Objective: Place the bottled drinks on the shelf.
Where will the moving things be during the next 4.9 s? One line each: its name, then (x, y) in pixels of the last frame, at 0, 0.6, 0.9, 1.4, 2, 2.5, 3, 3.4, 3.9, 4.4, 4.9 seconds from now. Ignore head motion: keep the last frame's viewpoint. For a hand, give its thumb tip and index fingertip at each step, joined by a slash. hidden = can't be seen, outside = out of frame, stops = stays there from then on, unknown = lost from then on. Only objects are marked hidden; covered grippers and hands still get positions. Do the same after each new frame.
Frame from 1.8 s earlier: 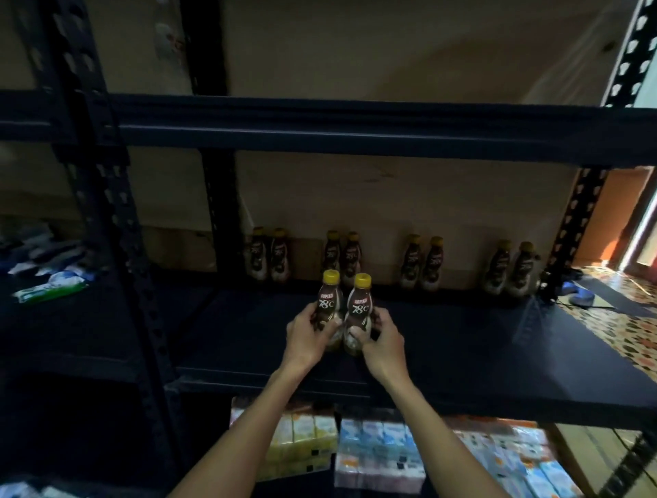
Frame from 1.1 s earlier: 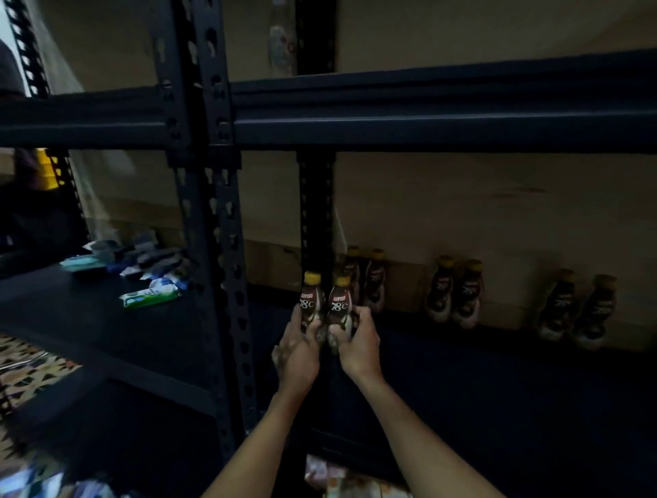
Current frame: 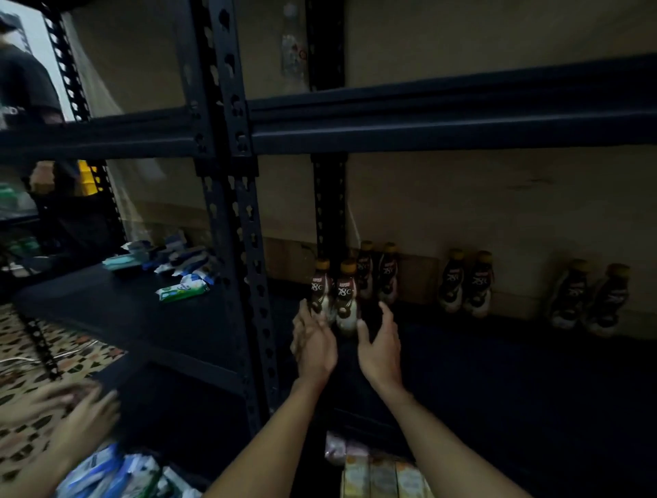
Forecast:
brown and white drink bottle with yellow cap: hidden hidden hidden hidden hidden outside outside outside outside outside (542, 422)
brown and white drink bottle with yellow cap: hidden hidden hidden hidden hidden outside outside outside outside outside (598, 426)
left hand: (321, 313)/(303, 300) (477, 463)/(464, 415) outside outside outside outside outside outside outside outside (561, 473)/(531, 390)
right hand: (361, 321)/(381, 301) (484, 459)/(471, 415) outside outside outside outside outside outside outside outside (591, 476)/(594, 419)

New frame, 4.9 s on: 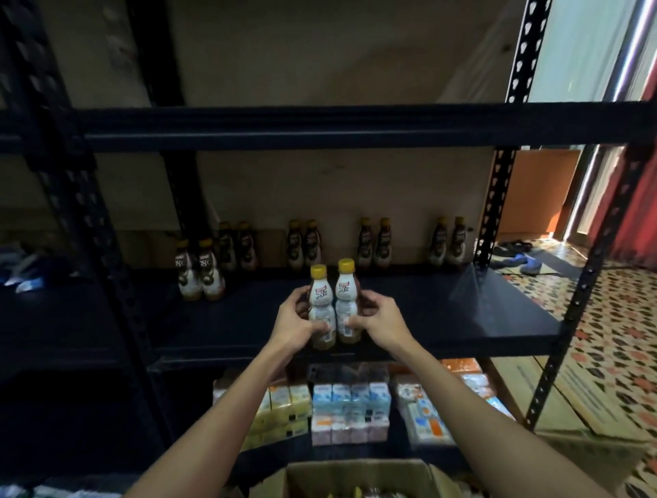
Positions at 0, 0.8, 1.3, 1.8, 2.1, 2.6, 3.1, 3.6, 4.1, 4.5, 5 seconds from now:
brown and white drink bottle with yellow cap: (321, 306) (322, 299) (317, 298) (320, 296) (320, 294) (321, 294) (319, 294) (277, 288) (240, 279) (235, 272) (234, 270)
brown and white drink bottle with yellow cap: (348, 301) (348, 296) (348, 295) (348, 295) (348, 293) (347, 293) (347, 291) (301, 286) (261, 275) (256, 268) (256, 265)
left hand: (329, 329)/(317, 291) (321, 273)/(328, 261) (331, 272)/(322, 257) (325, 280)/(326, 257) (326, 277)/(325, 253) (325, 277)/(323, 251) (323, 276)/(322, 253) (280, 273)/(278, 253) (237, 258)/(239, 240) (233, 248)/(235, 234) (233, 250)/(232, 237)
right hand: (344, 325)/(349, 299) (340, 276)/(340, 259) (341, 277)/(340, 259) (336, 265)/(339, 256) (340, 264)/(341, 253) (342, 262)/(338, 255) (339, 287)/(352, 256) (295, 300)/(303, 283) (256, 288)/(266, 274) (252, 280)/(261, 267) (255, 278)/(265, 263)

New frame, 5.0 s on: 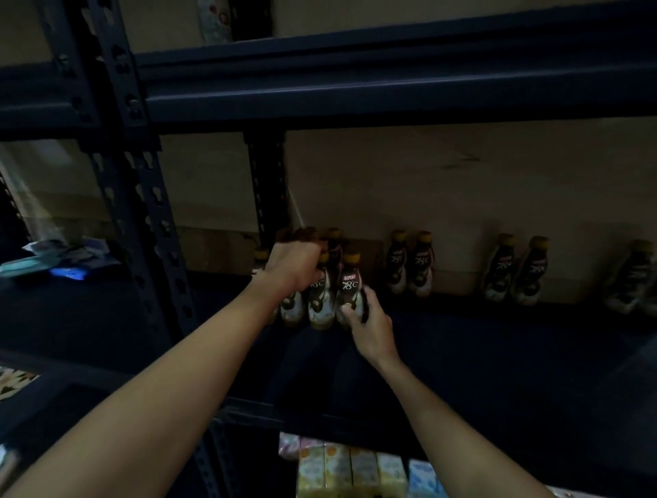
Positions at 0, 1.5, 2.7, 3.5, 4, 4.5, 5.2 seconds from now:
brown and white drink bottle with yellow cap: hidden hidden outside outside outside (530, 444) (488, 364)
brown and white drink bottle with yellow cap: hidden hidden outside outside outside (589, 451) (536, 372)
left hand: (323, 269)/(323, 250) outside outside outside outside (582, 445)/(528, 402) (524, 335)/(467, 298)
right hand: (346, 308)/(359, 287) outside outside outside outside (564, 469)/(574, 427) (515, 370)/(546, 316)

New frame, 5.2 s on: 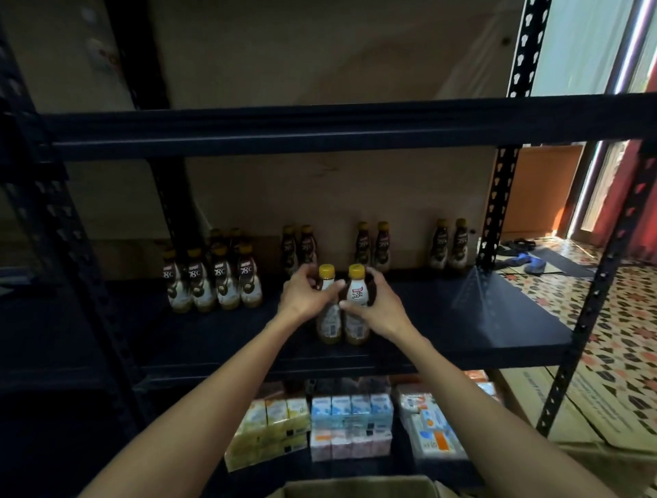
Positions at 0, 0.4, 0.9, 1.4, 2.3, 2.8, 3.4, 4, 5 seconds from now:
brown and white drink bottle with yellow cap: (328, 304) (328, 305) (327, 306) (329, 307) (330, 305) (320, 300) (278, 284) (272, 280) (270, 276)
brown and white drink bottle with yellow cap: (356, 304) (356, 306) (355, 306) (356, 306) (357, 305) (346, 300) (301, 284) (295, 279) (292, 274)
left hand: (342, 281)/(317, 265) (337, 275)/(334, 262) (338, 284)/(332, 255) (338, 286)/(332, 267) (336, 284)/(333, 265) (324, 281)/(325, 263) (277, 260)/(274, 246) (270, 257)/(270, 240) (317, 385)/(316, 357)
right hand: (340, 304)/(364, 270) (347, 282)/(345, 267) (347, 282)/(346, 266) (351, 272)/(349, 260) (352, 273)/(344, 261) (342, 283)/(334, 261) (293, 269)/(292, 252) (290, 260)/(295, 260) (323, 388)/(329, 350)

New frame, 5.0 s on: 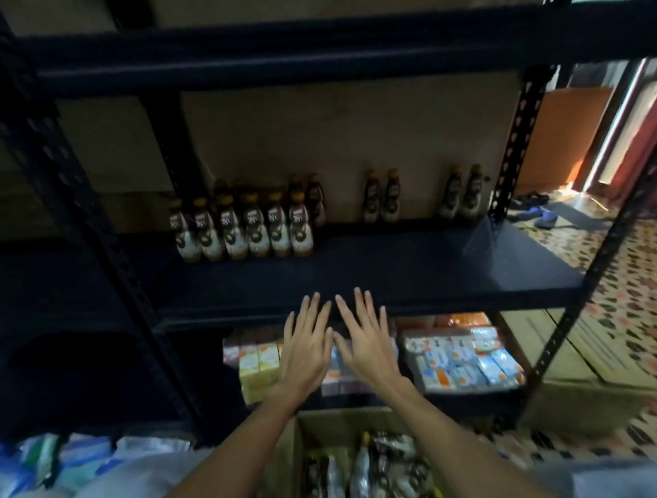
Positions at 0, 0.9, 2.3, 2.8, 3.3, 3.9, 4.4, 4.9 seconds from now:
brown and white drink bottle with yellow cap: (334, 477) (340, 474) (343, 462) (343, 401) (345, 290) (344, 252) stops
brown and white drink bottle with yellow cap: (361, 469) (361, 469) (365, 461) (369, 386) (373, 283) (369, 255) stops
left hand: (329, 327)/(326, 303) (335, 480)/(333, 489) (352, 464)/(338, 448) (346, 402)/(347, 369) (353, 293)/(344, 263) (351, 261)/(342, 236) (346, 224)/(349, 214) (350, 225)/(341, 210)
right hand: (334, 330)/(339, 295) (379, 482)/(378, 492) (360, 484)/(359, 450) (368, 410)/(366, 371) (367, 301)/(369, 266) (365, 273)/(370, 238) (361, 223)/(357, 217) (362, 223)/(357, 215)

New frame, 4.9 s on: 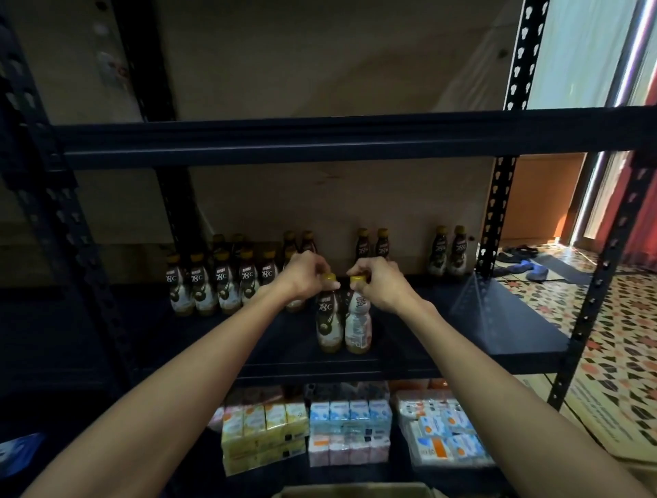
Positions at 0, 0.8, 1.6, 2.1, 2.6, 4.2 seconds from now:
brown and white drink bottle with yellow cap: (328, 314) (330, 312) (326, 309) (321, 293) (317, 283) (317, 282)
brown and white drink bottle with yellow cap: (358, 315) (358, 312) (355, 308) (346, 292) (339, 282) (340, 281)
left hand: (338, 286)/(330, 270) (335, 291)/(334, 269) (331, 290)/(332, 266) (322, 273)/(326, 248) (319, 262)/(318, 249) outside/(350, 493)
right hand: (350, 284)/(345, 275) (348, 281)/(348, 270) (355, 292)/(345, 270) (344, 281)/(342, 255) (335, 270)/(342, 263) outside/(350, 492)

